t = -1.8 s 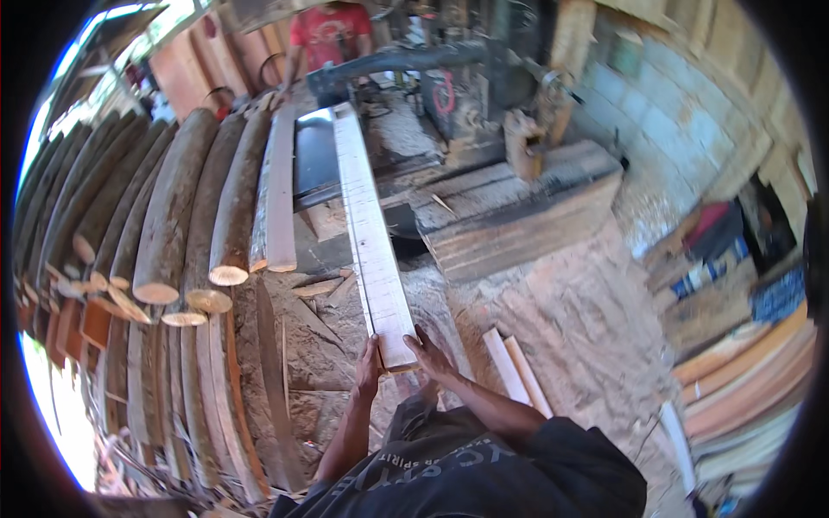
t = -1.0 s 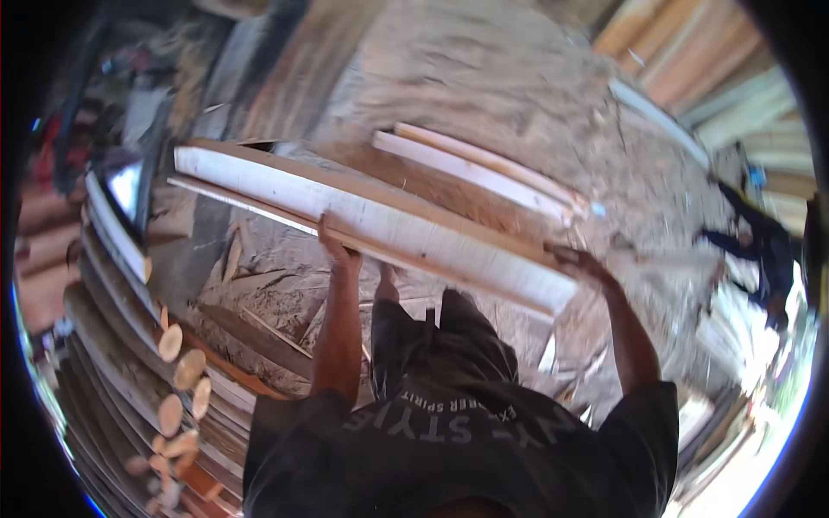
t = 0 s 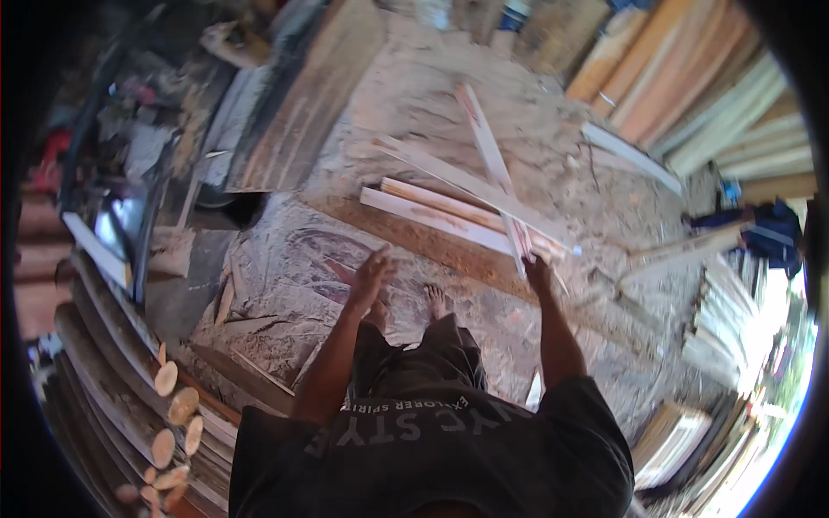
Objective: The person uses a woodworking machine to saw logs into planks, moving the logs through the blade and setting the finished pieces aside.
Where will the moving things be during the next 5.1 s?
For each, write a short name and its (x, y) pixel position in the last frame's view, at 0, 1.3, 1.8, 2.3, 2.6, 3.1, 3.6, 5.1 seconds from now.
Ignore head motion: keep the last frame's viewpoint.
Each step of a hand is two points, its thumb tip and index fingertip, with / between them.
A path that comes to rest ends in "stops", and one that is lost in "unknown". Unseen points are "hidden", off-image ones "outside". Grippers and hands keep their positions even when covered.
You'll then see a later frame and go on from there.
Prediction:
narrow brown bark-covered slab: (96, 251) (96, 251) (96, 251) (96, 251) (96, 251) (96, 251) (100, 209) (194, 308)
right hand: (522, 255)/(532, 250) (138, 72)/(143, 66) (73, 157)/(73, 153) (69, 162)/(70, 160) (70, 163)/(70, 162) (117, 90)/(119, 80) (152, 217)/(159, 194) (343, 381)/(336, 335)

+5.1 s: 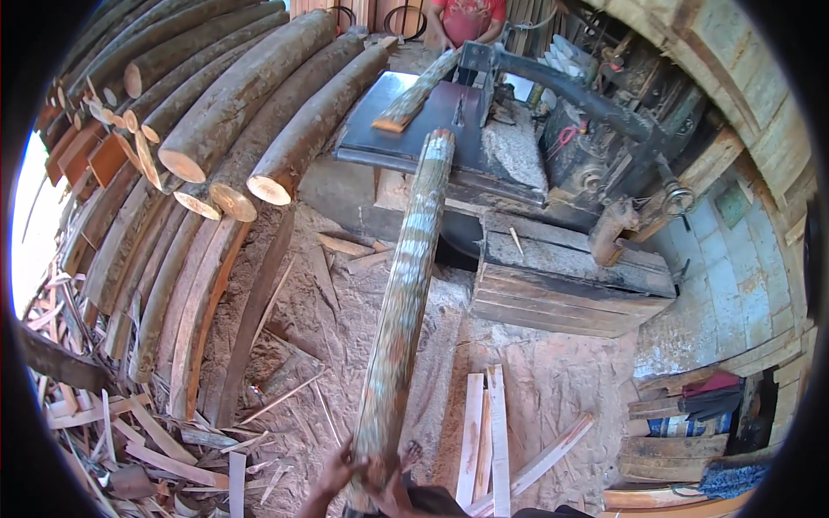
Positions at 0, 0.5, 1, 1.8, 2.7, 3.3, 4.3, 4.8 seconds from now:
narrow brown bark-covered slab: (405, 298) (381, 204) (366, 135) stops
bark slab with pale lichen patches: (418, 91) (418, 91) (418, 91) (457, 91) (428, 218) (421, 176) (471, 59) (467, 110)
bunch of long thin wood strips: hidden hidden hidden hidden hidden hidden (345, 164) (249, 216)
left hand: (368, 460)/(351, 435) (353, 320)/(344, 309) (336, 187)/(327, 184) (414, 196)/(397, 189) (370, 359)/(364, 334) (370, 297)/(359, 278) (319, 210)/(321, 222) (294, 371)/(272, 367)
right hand: (364, 470)/(400, 446) (347, 348)/(390, 324) (442, 345)/(449, 350) (435, 200)/(458, 193) (392, 356)/(412, 342) (406, 275)/(426, 269) (358, 211)/(367, 204) (450, 161)/(465, 161)

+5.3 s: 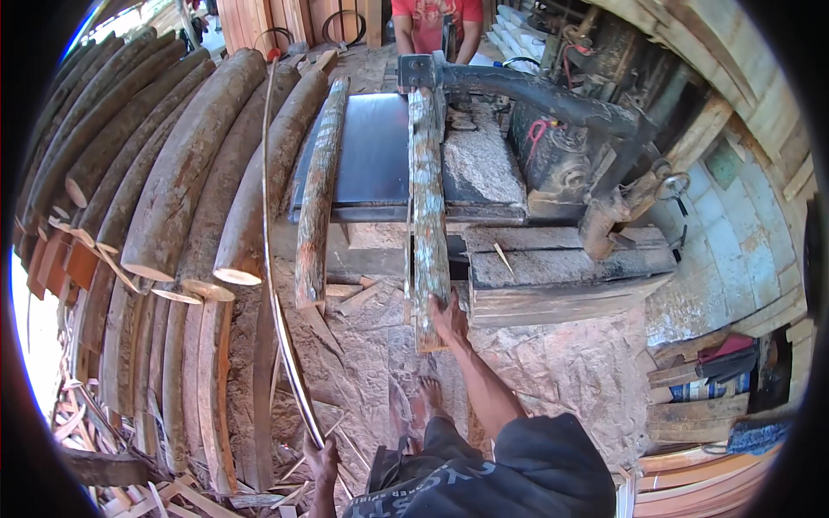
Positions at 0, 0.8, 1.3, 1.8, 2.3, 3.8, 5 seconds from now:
bark slab with pale lichen patches: (429, 214) (399, 376) (400, 228) (420, 156) (420, 156) (420, 156) (422, 205)
bunch of long thin wood strips: (276, 304) (240, 429) (196, 403) (226, 467) outside hidden hidden
left hand: (332, 437)/(324, 436) outside (290, 483)/(285, 481) (346, 517)/outside outside (367, 309)/(363, 310) (416, 328)/(416, 314)
right hand: (432, 298)/(457, 289) (399, 511)/(430, 492) (399, 324)/(427, 304) (336, 244)/(337, 224) (438, 386)/(435, 387) (427, 208)/(427, 215) (419, 331)/(425, 320)

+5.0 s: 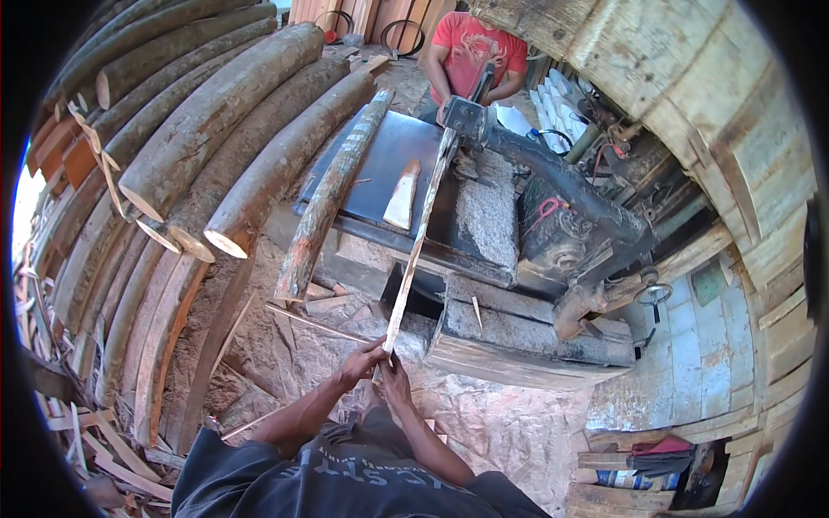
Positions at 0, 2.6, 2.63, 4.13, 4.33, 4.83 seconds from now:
narrow brown bark-covered slab: (332, 192) (332, 192) (332, 192) (332, 192) (433, 188) (428, 205)
short wood offcut: (403, 196) outside outside hidden hidden hidden
left hand: (384, 354)/(386, 340) outside outside (327, 295)/(323, 294) (371, 263)/(366, 261) (416, 248)/(404, 239)
right hand: (385, 358)/(391, 349) outside outside (417, 265)/(418, 265) (433, 228)/(436, 230) (412, 278)/(410, 279)

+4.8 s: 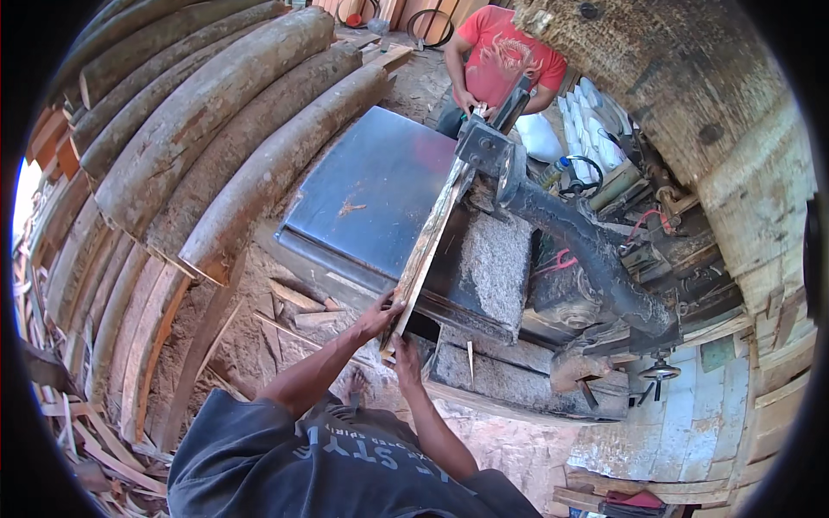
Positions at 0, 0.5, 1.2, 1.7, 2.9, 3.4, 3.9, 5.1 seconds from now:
narrow brown bark-covered slab: (430, 240) (417, 276) (381, 373) (348, 449) outside hidden hidden hidden
left hand: (406, 303)/(396, 286) (381, 373)/(373, 351) (341, 456)/(339, 430) (322, 502)/(321, 475) outside (262, 447)/(272, 436) (64, 251)/(71, 248) unknown
right hand: (398, 337)/(398, 331) (371, 400)/(378, 387) (334, 480)/(346, 461) outside/(327, 502) unknown

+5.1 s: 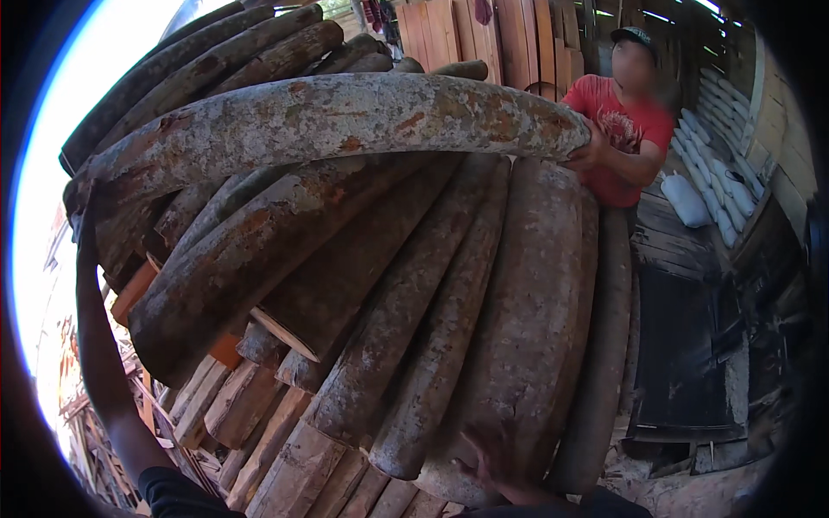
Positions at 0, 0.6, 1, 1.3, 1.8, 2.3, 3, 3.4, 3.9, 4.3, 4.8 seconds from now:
lichen-covered log with reddish scars: (337, 119) (335, 162) (396, 281) (458, 396) (574, 493) (607, 451) (626, 437) (618, 430) (632, 418) stops
lichen-covered grey-brown log: (272, 240) (284, 277) (287, 414) (495, 235) (495, 235) (523, 359) (595, 412) (579, 394) (592, 386) (597, 365) (638, 390)
left hand: (98, 185)/(87, 186) (45, 241)/(38, 236) (115, 440)/(99, 407) outside/(209, 500) outside (370, 505)/(371, 489) outside outside/(476, 512) outside/(467, 516) outside/(492, 497) outside
right hand: (458, 462)/(468, 432) (241, 416)/(231, 375) (289, 456)/(284, 423) (369, 512)/(360, 501) (527, 501)/(484, 499) (598, 490)/(556, 492) (608, 503)/(611, 488) (599, 507)/(614, 485) (621, 499)/(618, 489) (660, 503)/(659, 498) outside/(583, 498)

